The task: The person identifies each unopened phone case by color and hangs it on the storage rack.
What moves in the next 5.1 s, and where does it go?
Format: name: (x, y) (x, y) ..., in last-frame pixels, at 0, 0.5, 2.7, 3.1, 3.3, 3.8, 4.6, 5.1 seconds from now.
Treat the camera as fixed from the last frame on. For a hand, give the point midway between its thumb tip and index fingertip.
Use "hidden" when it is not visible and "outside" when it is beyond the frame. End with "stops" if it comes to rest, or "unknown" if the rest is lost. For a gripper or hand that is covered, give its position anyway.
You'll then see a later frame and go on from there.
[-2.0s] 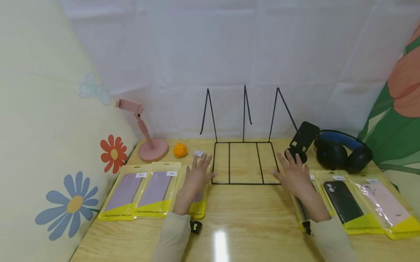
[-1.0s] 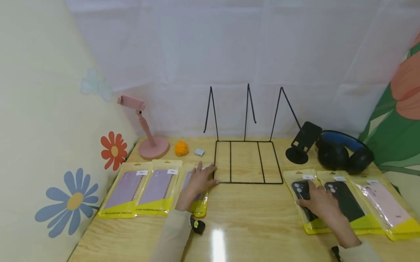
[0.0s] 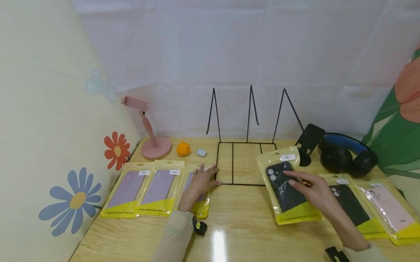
black phone case in yellow package: (287, 186) (262, 164) (251, 113) stops
black phone case in yellow package: (350, 205) (350, 205) (350, 205) (347, 208) (346, 208) (336, 205) (276, 176) (262, 156)
right hand: (271, 175) (255, 161) (290, 173) unknown

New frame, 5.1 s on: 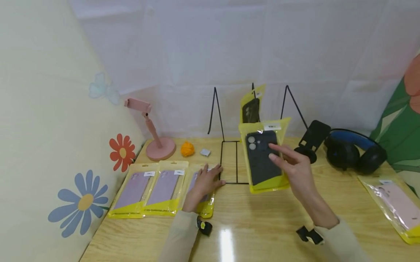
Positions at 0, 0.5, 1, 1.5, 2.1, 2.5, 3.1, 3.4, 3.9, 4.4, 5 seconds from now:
black phone case in yellow package: (264, 156) (262, 159) (259, 152) (254, 129) stops
pink phone case in yellow package: (399, 205) (399, 205) (399, 205) (399, 205) (399, 205) (385, 203) (361, 200) (350, 199) (315, 175) (311, 167) (295, 132)
right hand: (256, 149) (254, 150) (250, 144) (244, 129) (297, 172) unknown

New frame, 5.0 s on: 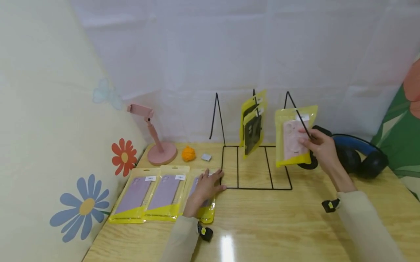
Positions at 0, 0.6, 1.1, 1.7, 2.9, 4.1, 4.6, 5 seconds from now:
pink phone case in yellow package: (295, 136) (290, 125) (288, 128) stops
purple phone case in yellow package: (134, 195) (134, 195) (134, 195) (134, 195) (135, 192) (209, 170) (213, 154) (216, 129)
left hand: (211, 178) (212, 178) (210, 176) (169, 179) (122, 189) (188, 173) (193, 155) (196, 133)
right hand: (284, 135) (286, 131) (303, 159) (268, 181) stops

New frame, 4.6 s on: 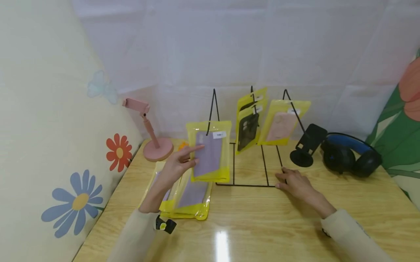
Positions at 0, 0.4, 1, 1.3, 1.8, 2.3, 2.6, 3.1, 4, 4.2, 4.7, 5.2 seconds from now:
purple phone case in yellow package: (209, 151) (213, 126) (216, 118) stops
purple phone case in yellow package: (163, 189) (163, 189) (163, 189) (163, 189) (152, 191) (148, 182) (171, 174) (208, 169) (216, 130) stops
left hand: (189, 152) (193, 130) (186, 137) (166, 170) (138, 185) (132, 175) (151, 173) (184, 169) (193, 132) (193, 136) (187, 185) (173, 193)

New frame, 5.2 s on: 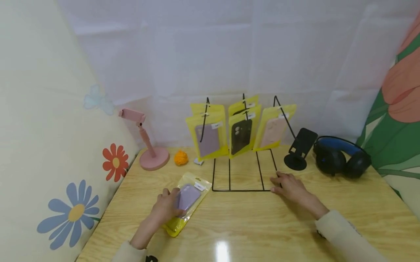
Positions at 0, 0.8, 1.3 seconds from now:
purple phone case in yellow package: (186, 202) (194, 184) (197, 164)
left hand: (170, 199) (175, 187) (178, 172)

